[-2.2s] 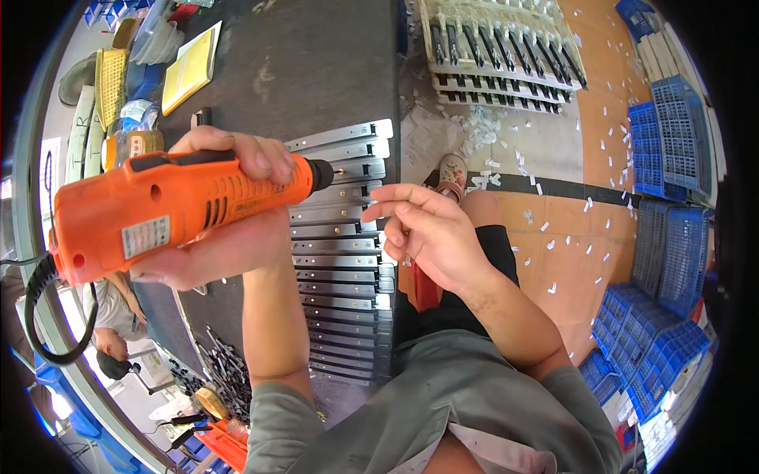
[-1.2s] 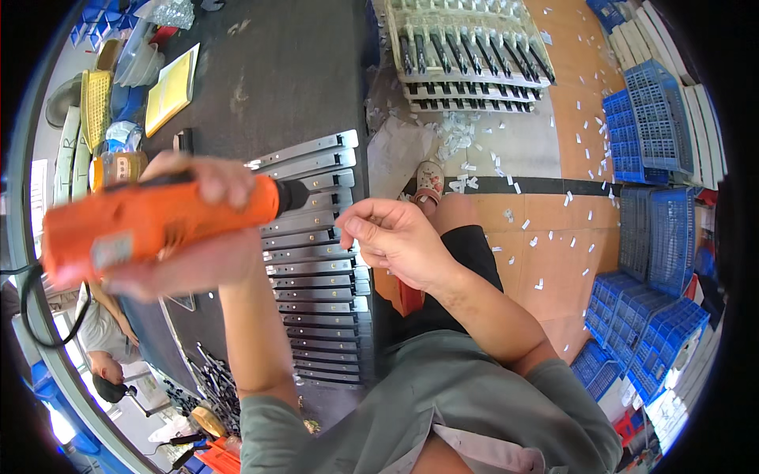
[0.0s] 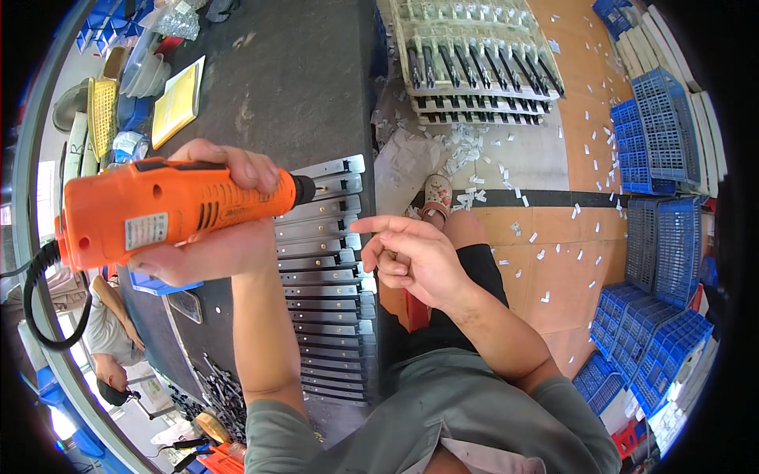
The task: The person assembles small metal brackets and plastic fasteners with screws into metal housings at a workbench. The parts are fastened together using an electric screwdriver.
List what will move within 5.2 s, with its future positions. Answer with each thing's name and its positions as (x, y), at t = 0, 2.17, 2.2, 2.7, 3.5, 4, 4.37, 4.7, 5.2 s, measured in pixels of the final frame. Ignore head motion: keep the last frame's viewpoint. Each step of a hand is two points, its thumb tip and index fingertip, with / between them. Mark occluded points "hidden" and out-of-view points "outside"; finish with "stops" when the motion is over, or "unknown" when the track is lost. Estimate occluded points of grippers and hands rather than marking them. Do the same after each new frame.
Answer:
orange electric screwdriver: (178, 207) (162, 318) (158, 296) (170, 158) (198, 139) (211, 114) (197, 131) (194, 140) (190, 158)
left hand: (123, 285)/(211, 146) (94, 329)/(107, 222) (100, 328)/(98, 211) (114, 211)/(215, 105) (155, 191)/(258, 104) (147, 153)/(251, 76) (130, 185)/(242, 87) (143, 175)/(231, 95) (154, 176)/(175, 108)
right hand: (388, 238)/(357, 230) (345, 263)/(324, 263) (351, 261)/(327, 253) (420, 219)/(389, 242) (421, 228)/(387, 251) (435, 230)/(401, 249) (438, 238)/(409, 253) (439, 238)/(409, 251) (416, 235)/(395, 248)

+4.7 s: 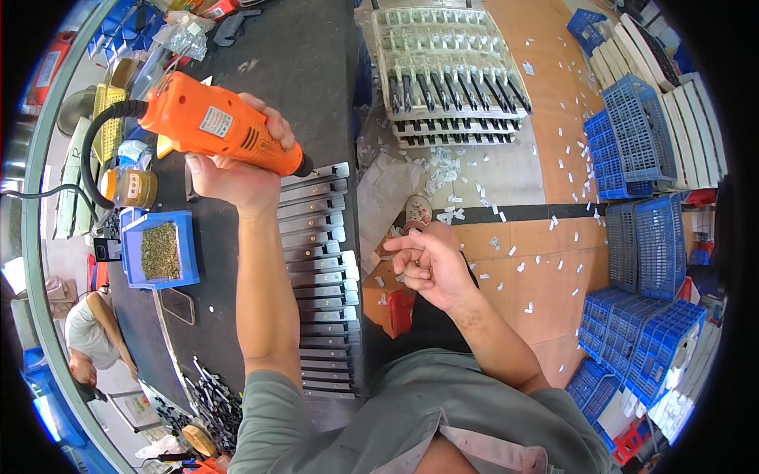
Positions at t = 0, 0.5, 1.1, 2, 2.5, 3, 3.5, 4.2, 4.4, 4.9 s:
orange electric screwdriver: (225, 128) (209, 151) (158, 191) (210, 114) (190, 143) stops
stack of metal brackets: (328, 376) (328, 376) (328, 376) (328, 376) (328, 376) (323, 374) (325, 361) (457, 359) (504, 337) (471, 128)
left hand: (178, 151)/(252, 101) (178, 162)/(196, 111) (163, 175)/(172, 151) (218, 129)/(204, 121) (173, 269)/(157, 260) (312, 391)/(302, 363) (294, 373)/(290, 349) (426, 386)/(417, 366) (491, 355)/(484, 326) (480, 163)/(475, 166)
right hand: (416, 233)/(391, 247) (397, 233)/(378, 245) (462, 258)/(446, 260) (505, 278)/(488, 280) (227, 213)/(222, 229) (150, 281)/(142, 233) (488, 259)/(522, 258) (444, 380)/(417, 355) (505, 300)/(485, 296) (508, 250)/(530, 238)

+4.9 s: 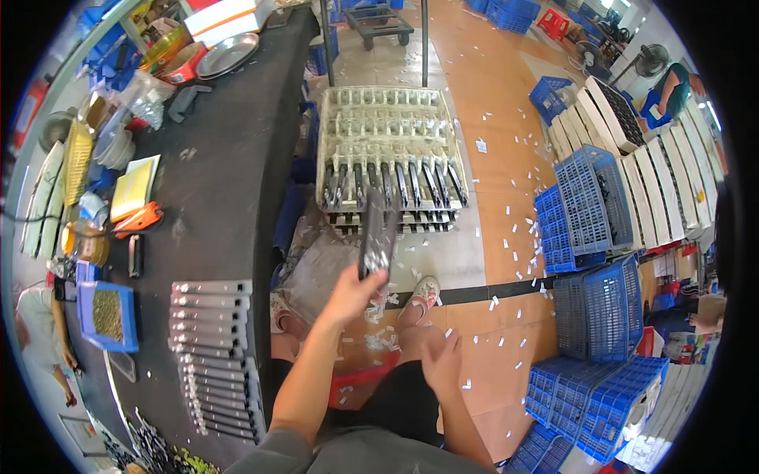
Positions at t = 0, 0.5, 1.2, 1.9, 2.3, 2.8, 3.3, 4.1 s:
stack of metal brackets: (378, 237) (431, 156) (427, 151) hidden hidden hidden hidden hidden
stack of metal brackets: hidden hidden hidden hidden hidden (229, 420) (245, 409) (273, 459)
left hand: (385, 273)/(383, 273) (442, 166)/(438, 171) (434, 153)/(427, 170) (418, 183)/(407, 192) (214, 409)/(211, 397) (217, 429)/(194, 392) (228, 424)/(214, 389) outside/(265, 458)
right hand: (422, 345)/(448, 331) (412, 353)/(446, 339) (414, 350)/(445, 337) (394, 338)/(425, 324) (405, 335)/(408, 330) (366, 403)/(363, 378) (285, 459)/(274, 453) (264, 452)/(259, 445)

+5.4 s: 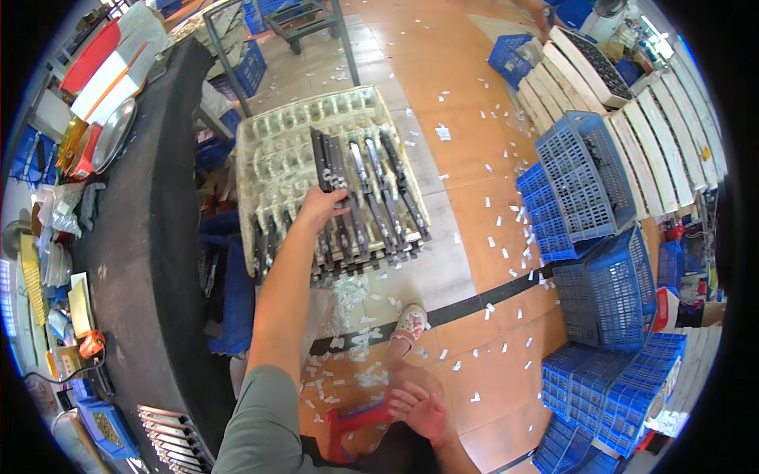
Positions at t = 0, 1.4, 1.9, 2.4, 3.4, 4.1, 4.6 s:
stack of metal brackets: (330, 172) (298, 190) hidden hidden hidden hidden hidden
stack of metal brackets: hidden hidden hidden outside (235, 457) outside (326, 391)
left hand: (344, 190)/(343, 191) (291, 200)/(308, 212) (297, 234)/(305, 239) outside outside/(206, 473) outside (349, 458)/(344, 444)
right hand: (435, 394)/(405, 384) (449, 372)/(411, 366) (434, 368)/(400, 361) (397, 387)/(372, 387) outside outside (357, 410)/(354, 394)

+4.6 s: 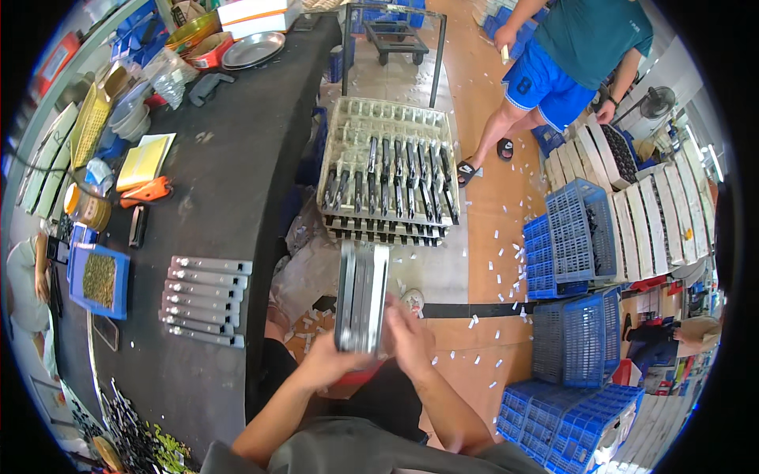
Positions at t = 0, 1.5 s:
stack of metal brackets: (362, 299) (377, 138)
left hand: (372, 354)/(371, 340) (380, 142)/(371, 155)
right hand: (388, 313)/(384, 305) (391, 356)/(395, 349)

